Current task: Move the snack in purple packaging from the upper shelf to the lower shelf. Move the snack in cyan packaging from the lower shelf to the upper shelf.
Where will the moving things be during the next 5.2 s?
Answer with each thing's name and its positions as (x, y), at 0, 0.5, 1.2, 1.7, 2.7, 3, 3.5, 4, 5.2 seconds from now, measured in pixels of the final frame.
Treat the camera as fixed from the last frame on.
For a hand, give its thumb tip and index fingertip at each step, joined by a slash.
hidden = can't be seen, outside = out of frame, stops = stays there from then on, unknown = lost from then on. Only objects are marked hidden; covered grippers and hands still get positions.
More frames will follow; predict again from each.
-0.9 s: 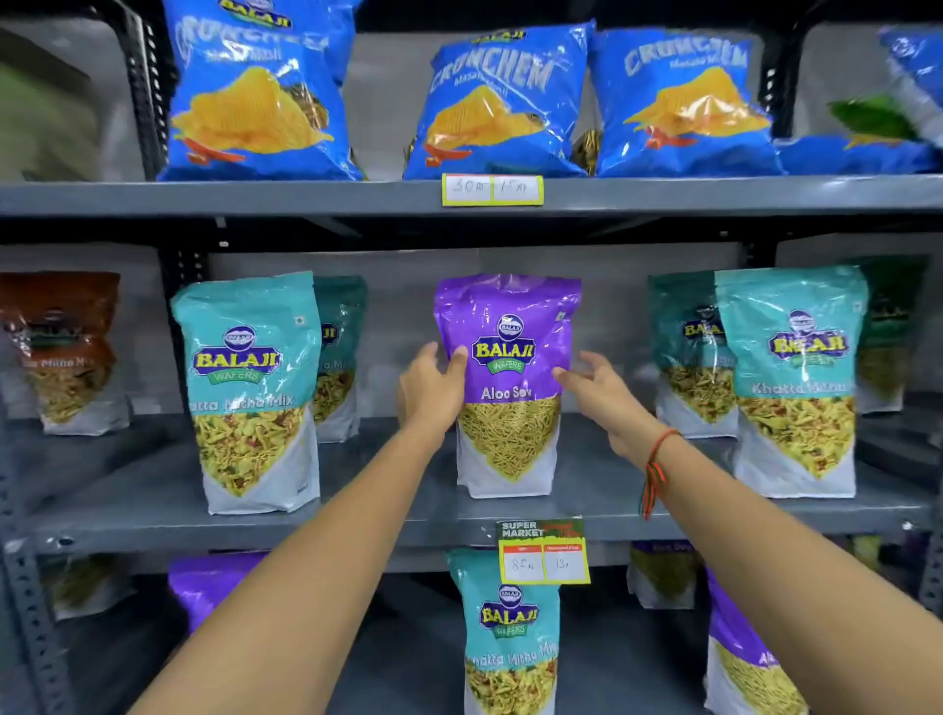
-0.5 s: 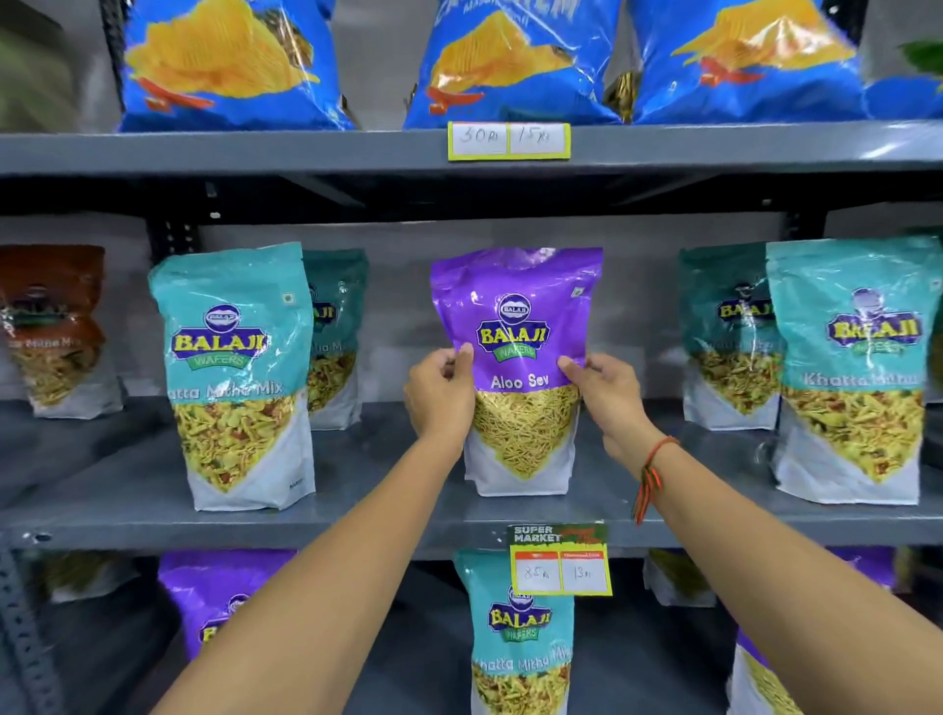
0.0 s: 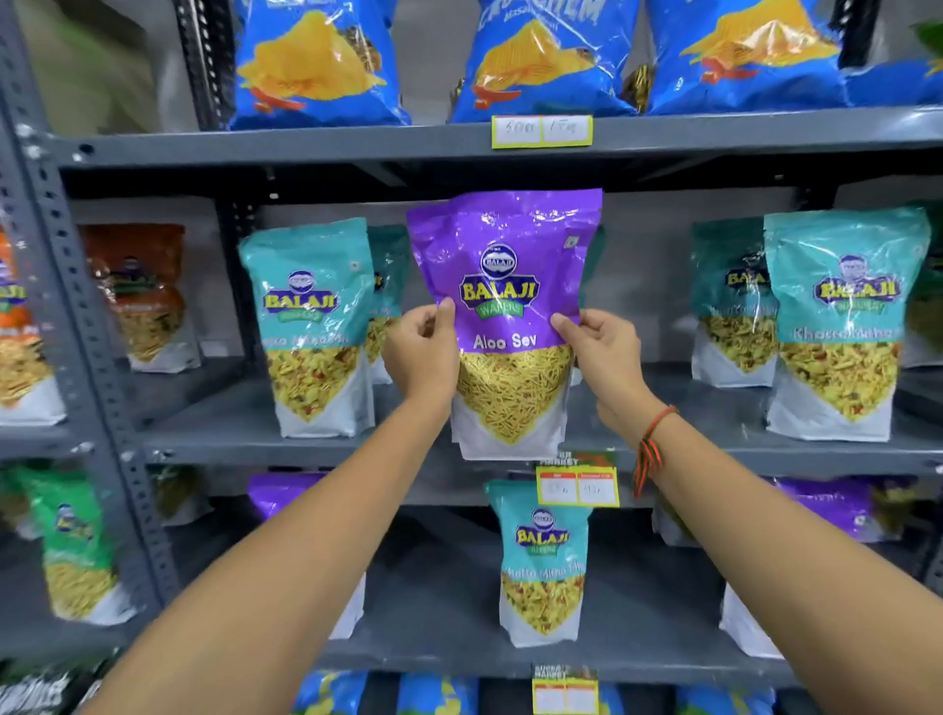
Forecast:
purple Balaji Aloo Sev pouch: (507, 324) (403, 525) (418, 553) (415, 550) (423, 545) stops
cyan Balaji Khatta Mitha Mix pouch: (541, 563) (541, 563) (541, 563) (541, 563) (548, 564) (555, 612) (533, 529) (529, 332) (538, 334)
left hand: (444, 300)/(454, 323) (331, 489)/(344, 513) (377, 548)/(382, 561) (380, 553)/(372, 551) (514, 540)/(503, 572) (513, 585)/(497, 624) (474, 483)/(466, 526) (476, 287)/(475, 324) (521, 409)/(497, 388)
right hand: (556, 320)/(549, 322) (463, 502)/(455, 498) (452, 548)/(451, 557) (455, 562)/(471, 545) (581, 542)/(578, 560) (592, 578)/(619, 611) (582, 487)/(624, 532) (574, 285)/(584, 316) (553, 414)/(558, 380)

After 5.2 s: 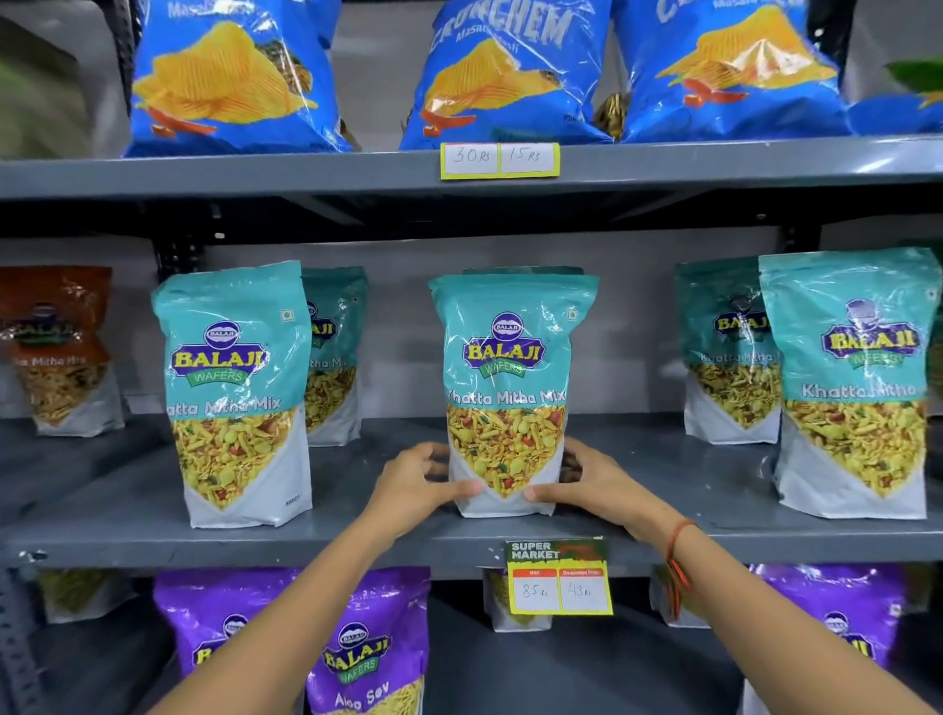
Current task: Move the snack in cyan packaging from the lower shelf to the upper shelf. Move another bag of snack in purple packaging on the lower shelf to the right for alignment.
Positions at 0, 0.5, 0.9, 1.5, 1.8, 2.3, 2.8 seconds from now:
purple Balaji Aloo Sev pouch: (365, 663) (365, 663) (365, 663) (365, 663) (364, 668) (408, 661) (519, 655)
cyan Balaji Khatta Mitha Mix pouch: (508, 394) (544, 389) (543, 412) stops
left hand: (486, 491)/(460, 460) (521, 489)/(492, 457) (479, 478)/(439, 440) outside outside outside outside
right hand: (526, 497)/(532, 449) (563, 495)/(567, 447) (560, 443)/(627, 387) outside/(414, 682) outside outside outside

